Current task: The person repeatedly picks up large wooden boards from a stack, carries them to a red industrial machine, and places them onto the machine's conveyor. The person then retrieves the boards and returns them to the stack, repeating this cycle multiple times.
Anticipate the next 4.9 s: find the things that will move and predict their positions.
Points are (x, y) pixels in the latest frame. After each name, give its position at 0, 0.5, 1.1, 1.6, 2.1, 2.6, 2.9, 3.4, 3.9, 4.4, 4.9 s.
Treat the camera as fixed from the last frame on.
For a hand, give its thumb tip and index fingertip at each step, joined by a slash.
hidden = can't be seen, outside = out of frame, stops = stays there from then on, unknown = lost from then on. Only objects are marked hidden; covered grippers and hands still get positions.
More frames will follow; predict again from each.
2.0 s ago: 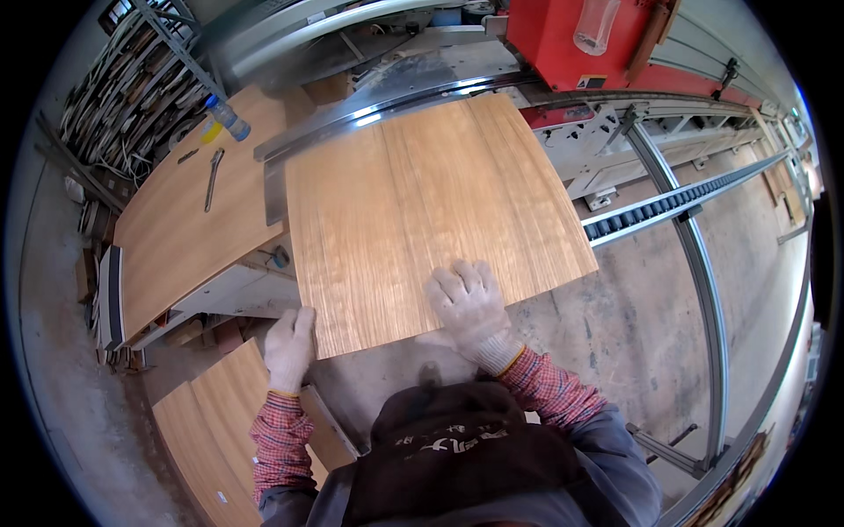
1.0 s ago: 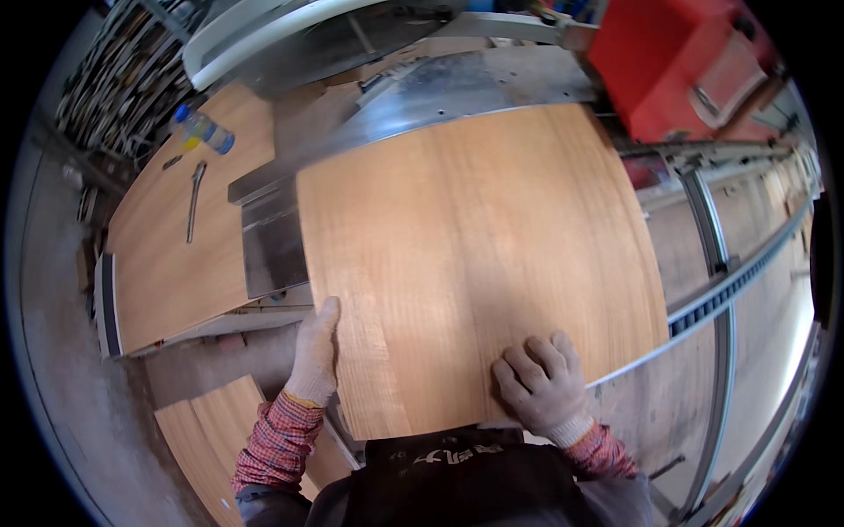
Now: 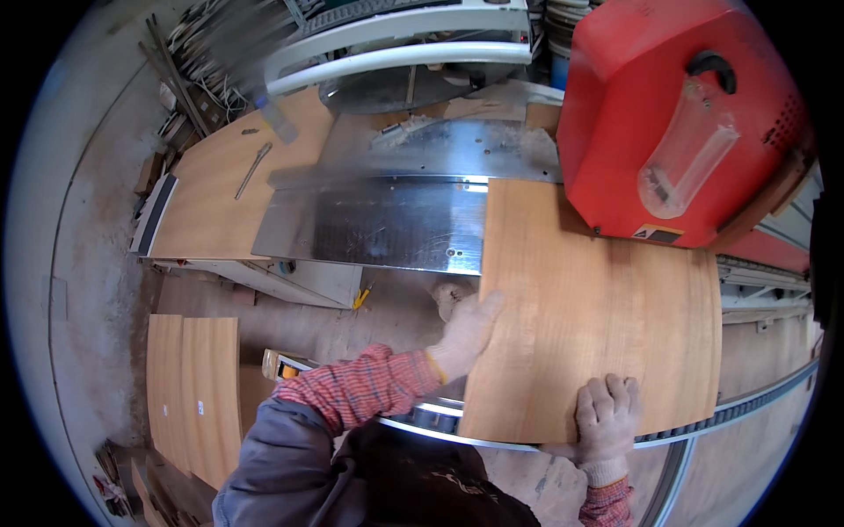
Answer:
short wooden board: (600, 316) (685, 331) hidden hidden hidden hidden hidden hidden hidden hidden hidden
large wooden board with white label: (166, 389) (166, 389) (166, 389) (166, 389) (166, 389) (162, 411) (162, 408) (166, 429) (180, 454) (174, 476) (180, 455)
left hand: (501, 292)/(509, 296) (620, 315)/(613, 312) (241, 446)/(239, 442) (220, 483)/(227, 486) (195, 471)/(192, 472) (171, 427)/(170, 428) (167, 422)/(165, 423) (190, 477)/(195, 481) (204, 486)/(217, 486) (183, 496)/(196, 494) (172, 466)/(182, 461)
right hand: (545, 435)/(583, 390) (597, 409)/(625, 376) (426, 445)/(426, 432) (270, 457)/(274, 450) (247, 463)/(250, 463) (222, 454)/(229, 458) (218, 450)/(228, 454) (245, 477)/(256, 478) (244, 466)/(258, 465) (219, 449)/(234, 447) (218, 472)/(238, 472)

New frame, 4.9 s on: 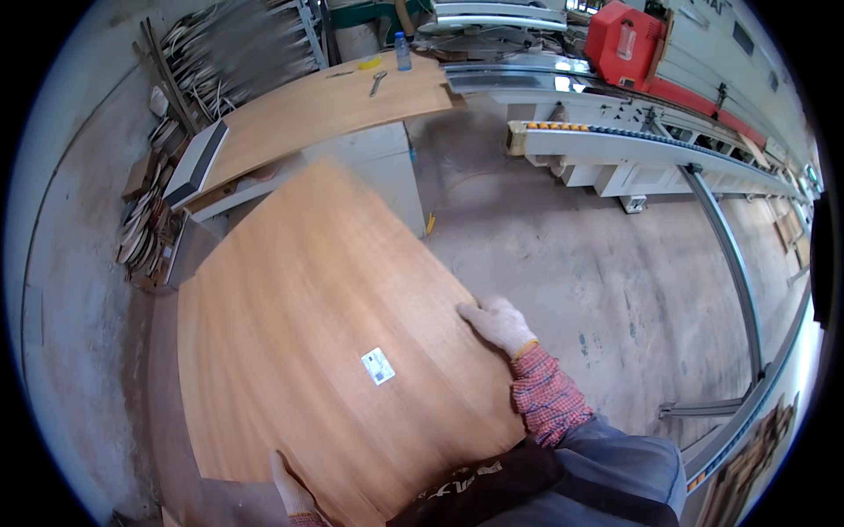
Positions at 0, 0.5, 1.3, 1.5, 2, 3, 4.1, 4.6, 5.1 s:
large wooden board with white label: (356, 349) (544, 202) (588, 163) (581, 170) (580, 186) (616, 202) (744, 159) stops
large wooden board with white label: (359, 297) (359, 297) (359, 297) (359, 297) (359, 297) (359, 297) (359, 297) (359, 297) (354, 332)
left hand: (271, 455)/(284, 445) (439, 273)/(443, 286) (528, 184)/(527, 190) (525, 183)/(528, 192) (494, 106)/(495, 114) (554, 108)/(555, 115) (605, 163)/(596, 144) (472, 405)/(468, 415) (384, 461)/(383, 469)
right hand: (460, 308)/(470, 313) (626, 206)/(627, 218) (659, 246)/(658, 251) (605, 255)/(596, 258) (625, 251)/(622, 260) (683, 239)/(675, 241) (699, 230)/(693, 229) (537, 305)/(534, 314) (439, 352)/(443, 358)

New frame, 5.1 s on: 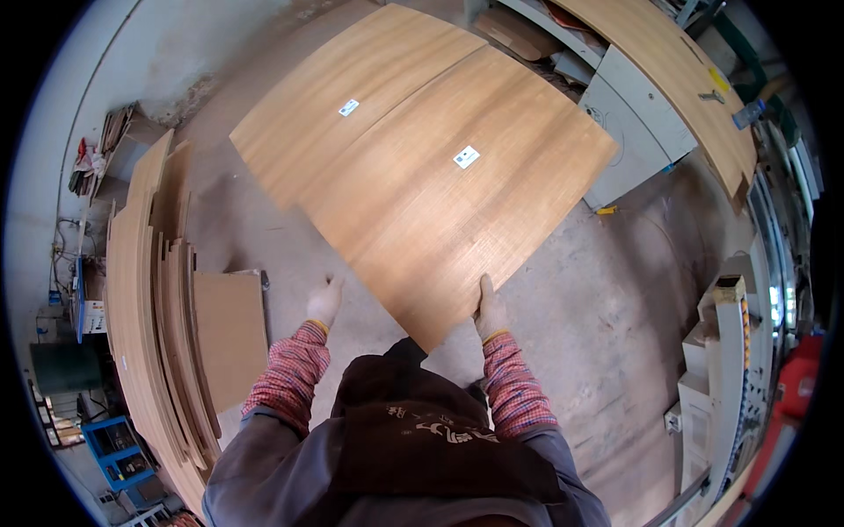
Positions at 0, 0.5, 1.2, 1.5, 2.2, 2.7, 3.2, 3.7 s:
large wooden board with white label: (455, 184) (451, 192) (635, 330) (699, 405) (733, 456) (760, 444) (758, 395) (759, 423)
left hand: (342, 277)/(336, 278) (351, 230)/(337, 228) (387, 247)/(398, 249) (466, 239)/(471, 241) (666, 328)/(656, 322) (683, 340)/(677, 344) (757, 257)/(748, 257) (760, 305)/(751, 307)
right hand: (481, 281)/(477, 285) (534, 340)/(528, 342) (611, 394)/(609, 398) (645, 454)/(640, 450) (680, 485)/(671, 487) (613, 448)/(614, 448) (619, 457)/(618, 443) (631, 495)/(624, 488)

